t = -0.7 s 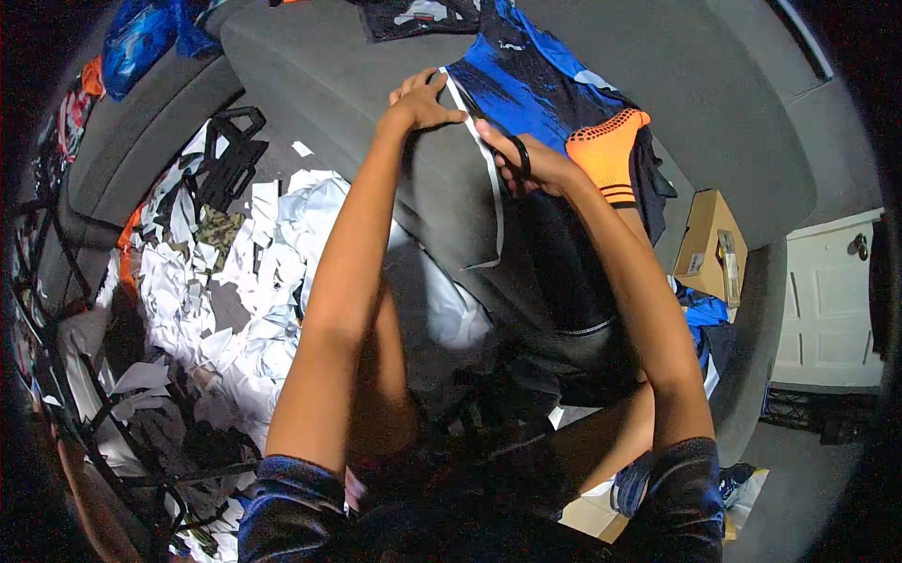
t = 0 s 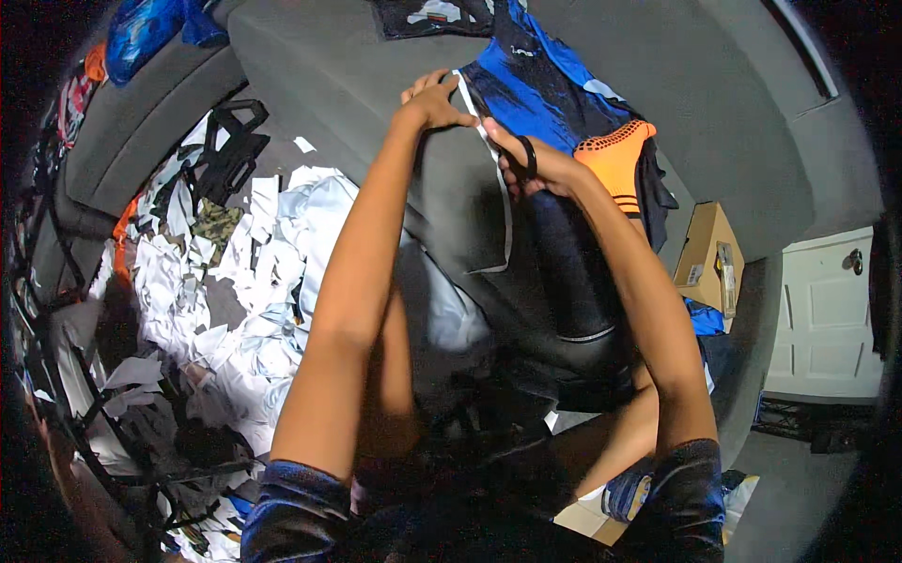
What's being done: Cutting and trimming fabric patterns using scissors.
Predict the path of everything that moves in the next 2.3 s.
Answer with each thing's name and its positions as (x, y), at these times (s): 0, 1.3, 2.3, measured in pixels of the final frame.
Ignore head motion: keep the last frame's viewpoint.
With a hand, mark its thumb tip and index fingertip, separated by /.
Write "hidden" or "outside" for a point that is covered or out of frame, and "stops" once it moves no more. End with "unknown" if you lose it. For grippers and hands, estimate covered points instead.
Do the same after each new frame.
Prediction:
left hand: (476, 124)/(455, 77) (448, 72)/(442, 76) (453, 83)/(446, 64)

